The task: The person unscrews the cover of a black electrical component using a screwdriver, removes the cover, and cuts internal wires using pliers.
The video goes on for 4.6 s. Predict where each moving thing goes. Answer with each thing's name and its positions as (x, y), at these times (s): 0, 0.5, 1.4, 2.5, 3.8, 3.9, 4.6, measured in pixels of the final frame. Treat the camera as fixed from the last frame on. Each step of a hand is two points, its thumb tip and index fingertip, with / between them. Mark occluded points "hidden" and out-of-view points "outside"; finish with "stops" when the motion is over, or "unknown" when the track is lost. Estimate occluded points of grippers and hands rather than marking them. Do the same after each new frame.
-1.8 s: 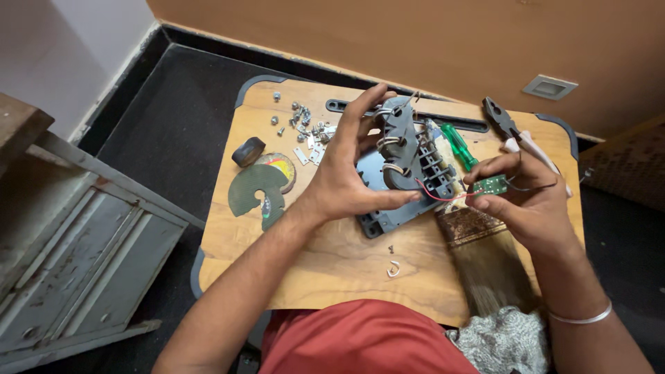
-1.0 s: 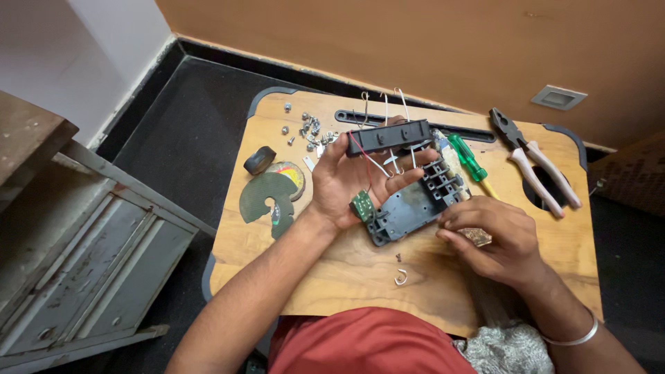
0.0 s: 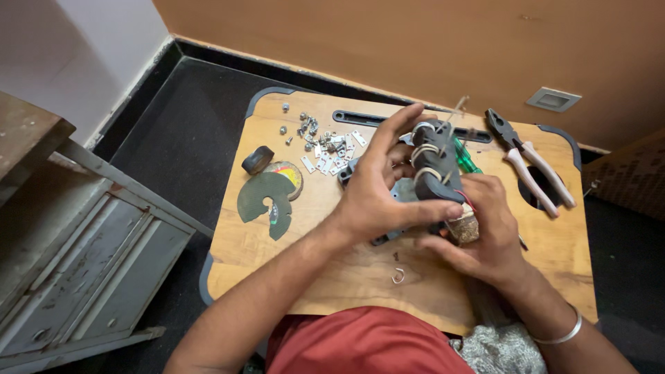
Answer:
black coil assembly with white wires: (436, 161) (397, 148) (392, 158) (403, 172) (405, 185) (408, 187) (413, 201)
small green circuit board with wires: (434, 208) (497, 205) (515, 176) (528, 192) (486, 179) stops
left hand: (447, 212)/(416, 105) (414, 199)/(389, 86) (398, 197)/(401, 108) (412, 212)/(421, 133) (412, 219)/(418, 168) (416, 217)/(419, 169) (431, 181)/(432, 172)
right hand: (425, 243)/(456, 192) (469, 199)/(476, 191) (510, 177)/(510, 180) (507, 190)/(541, 195) (483, 185)/(500, 180) (481, 186)/(499, 182) (474, 189)/(493, 186)

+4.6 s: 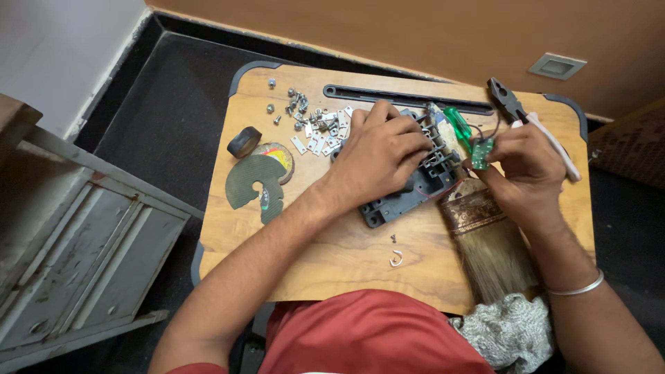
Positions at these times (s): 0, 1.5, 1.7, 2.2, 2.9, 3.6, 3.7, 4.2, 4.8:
black coil assembly with white wires: (405, 179) hidden hidden (386, 166) stops
small green circuit board with wires: (481, 154) (470, 162) (467, 163) (457, 159) (452, 191) (464, 185) stops
pliers with pale pink handles: (522, 117) (522, 117) (522, 117) (522, 117) (522, 117) (520, 118) (521, 120) (526, 113) (592, 111)
left hand: (424, 158)/(425, 148) (427, 157)/(428, 143) (426, 156)/(426, 143) (426, 151)/(425, 140) (419, 143)/(419, 127) (392, 114)/(393, 101) (390, 112)/(391, 99) (390, 112)/(393, 100) (406, 123)/(407, 113)
right hand: (470, 164)/(489, 160) (466, 172)/(482, 161) (461, 177)/(480, 156) (451, 186)/(458, 141) (449, 172)/(460, 152) (522, 158)/(550, 129) (524, 160)/(553, 129) (533, 136)/(550, 121) (594, 152)/(572, 121)

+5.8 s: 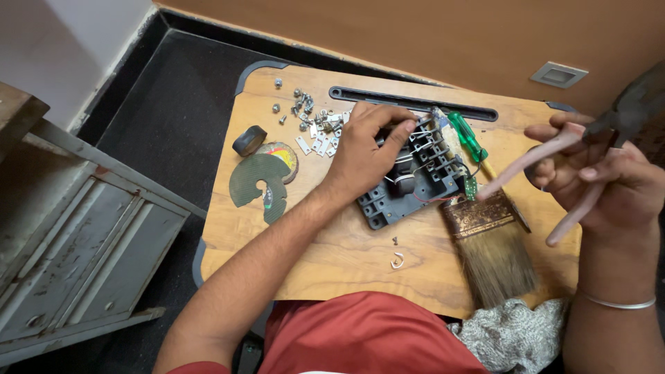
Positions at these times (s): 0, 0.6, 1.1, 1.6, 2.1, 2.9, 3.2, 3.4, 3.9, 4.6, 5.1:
pliers with pale pink handles: (606, 135) (598, 143) (531, 152) (462, 179) (533, 117) (455, 124) (451, 131) (447, 134) (443, 123) (433, 106) (429, 113)
left hand: (411, 128)/(409, 120) (387, 107)/(387, 102) (397, 117)/(396, 110) (418, 144)/(416, 135) (418, 132)/(416, 125) (414, 129)/(416, 118) (415, 135)/(418, 122) (414, 137)/(419, 122) (409, 119)/(416, 115) (420, 84)/(428, 101) (430, 90)/(401, 120)
right hand: (602, 173)/(559, 120) (594, 164)/(578, 133) (512, 171)/(504, 160) (455, 193)/(433, 180) (508, 150)/(494, 119) (459, 137)/(452, 95) (455, 137)/(448, 97) (455, 135)/(446, 103) (454, 130)/(435, 112) (447, 123)/(444, 106) (435, 146)/(425, 137)

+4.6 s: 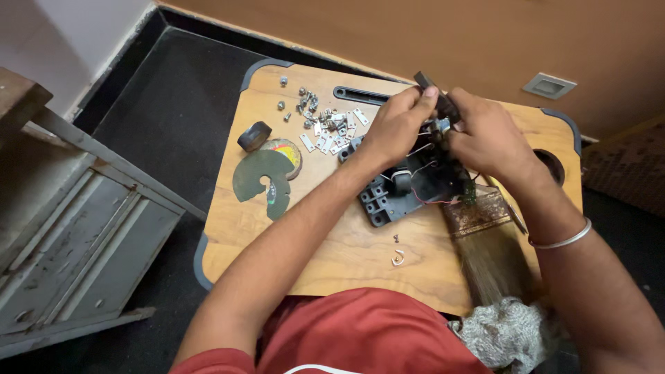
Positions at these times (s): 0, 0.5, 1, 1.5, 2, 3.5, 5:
pliers with pale pink handles: (447, 109) (443, 115) (514, 81) (503, 103) (495, 110) (447, 118) (577, 85)
left hand: (435, 87)/(440, 104) (446, 93)/(413, 122) (432, 110)/(401, 118) (426, 119)/(429, 107) (419, 116)/(418, 109) (428, 110)/(426, 111) (419, 118)/(415, 80)
right hand: (458, 126)/(456, 109) (445, 149)/(435, 139) (507, 108)/(494, 88) (496, 132)/(474, 112) (496, 145)/(475, 111) (451, 138)/(445, 122) (568, 115)/(549, 84)

